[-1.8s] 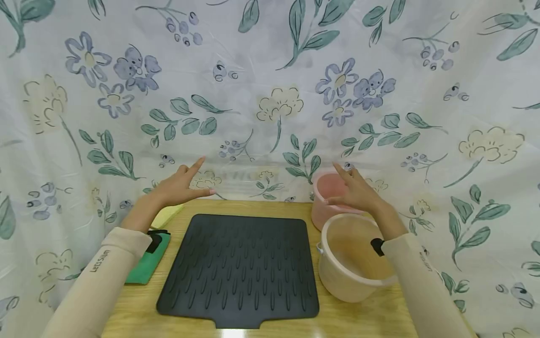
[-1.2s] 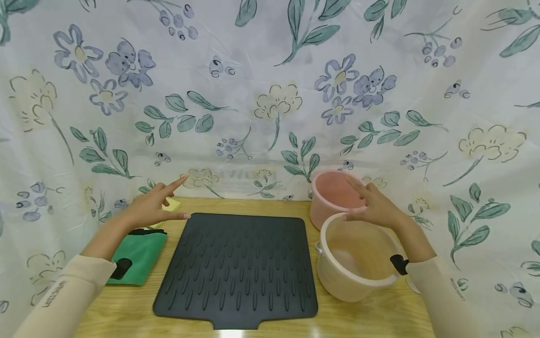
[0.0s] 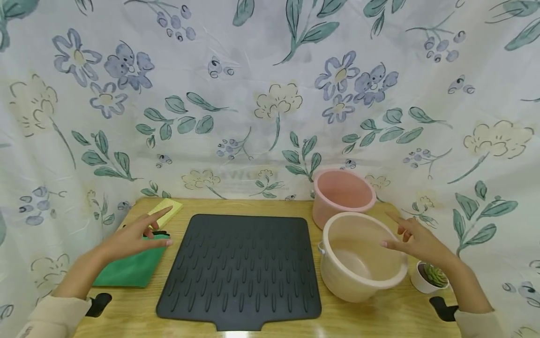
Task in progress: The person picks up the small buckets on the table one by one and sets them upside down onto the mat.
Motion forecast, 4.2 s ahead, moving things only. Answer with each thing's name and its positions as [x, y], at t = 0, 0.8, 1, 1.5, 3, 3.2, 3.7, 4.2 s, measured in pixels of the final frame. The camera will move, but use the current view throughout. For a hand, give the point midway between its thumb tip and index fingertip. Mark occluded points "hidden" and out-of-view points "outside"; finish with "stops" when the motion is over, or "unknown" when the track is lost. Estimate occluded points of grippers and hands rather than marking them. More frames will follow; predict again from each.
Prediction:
left hand: [166, 223] [163, 238] [163, 242] [162, 254] [162, 283] stops
right hand: [379, 226] [389, 237] [392, 240] [394, 241] [393, 249] [393, 251] unknown

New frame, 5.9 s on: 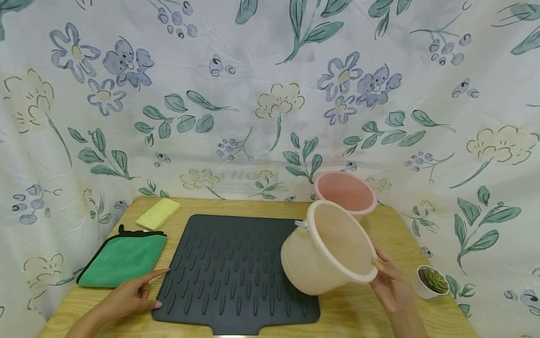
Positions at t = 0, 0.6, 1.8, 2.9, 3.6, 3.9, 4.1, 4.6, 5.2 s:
cream plastic bucket: [327, 249] [316, 246] [300, 239] [292, 236] [289, 236] [287, 236] [286, 236] [281, 236] [275, 238]
right hand: [365, 248] [354, 246] [338, 244] [330, 244] [327, 244] [326, 244] [324, 244] [319, 245] [313, 248]

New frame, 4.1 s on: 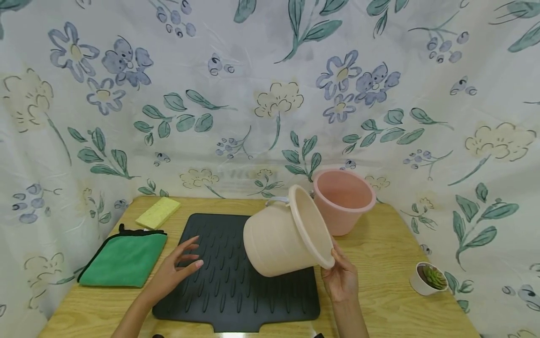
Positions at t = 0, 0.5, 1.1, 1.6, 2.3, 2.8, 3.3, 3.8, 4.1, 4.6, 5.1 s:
cream plastic bucket: [286, 234] [281, 234] [275, 236] [272, 235] [267, 235] [266, 234] [262, 235] [255, 238] [255, 240] [256, 241] [245, 226]
left hand: [194, 249] [202, 248] [206, 247] [207, 241] [210, 233] [209, 226] [205, 219] [209, 220] [213, 222] [218, 221] [203, 216]
right hand: [324, 242] [319, 243] [313, 245] [310, 245] [304, 247] [303, 253] [296, 258] [289, 260] [287, 263] [286, 267] [287, 249]

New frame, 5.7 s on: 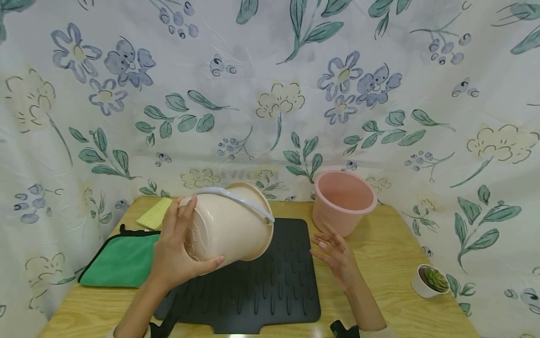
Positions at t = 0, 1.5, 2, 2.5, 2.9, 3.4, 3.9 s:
cream plastic bucket: [226, 223] [202, 237] [198, 239] [194, 244] [193, 247] [197, 246] [199, 247]
left hand: [202, 228] [192, 245] [189, 247] [185, 250] [189, 251] [198, 245] [204, 235]
right hand: [317, 232] [372, 206] [373, 201] stops

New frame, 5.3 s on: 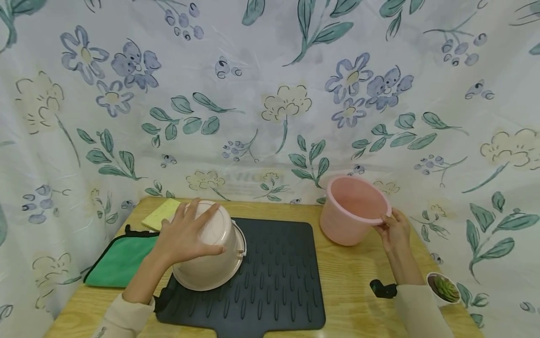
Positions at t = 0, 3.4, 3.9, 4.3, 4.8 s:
pink plastic bucket: [354, 210] hidden [344, 219] [341, 220] [341, 223]
left hand: [215, 225] [211, 222] [217, 223] [225, 225] [230, 226]

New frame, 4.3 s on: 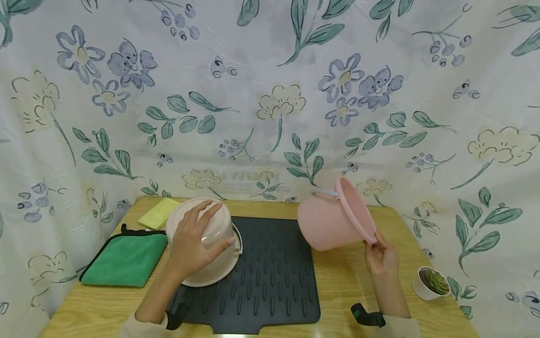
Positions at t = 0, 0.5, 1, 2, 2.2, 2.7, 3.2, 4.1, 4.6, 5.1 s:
pink plastic bucket: [335, 217] [335, 220] [333, 222] [327, 228] [326, 229] [321, 231] [317, 232] [314, 235] [311, 238] [306, 241]
left hand: [221, 221] [226, 222] [234, 225] [246, 230] [247, 231] [252, 234] [255, 234] [261, 231] [262, 229] [260, 227]
right hand: [369, 229] [369, 233] [368, 238] [360, 246] [358, 249] [352, 251] [347, 254] [343, 264] [340, 268] [336, 274]

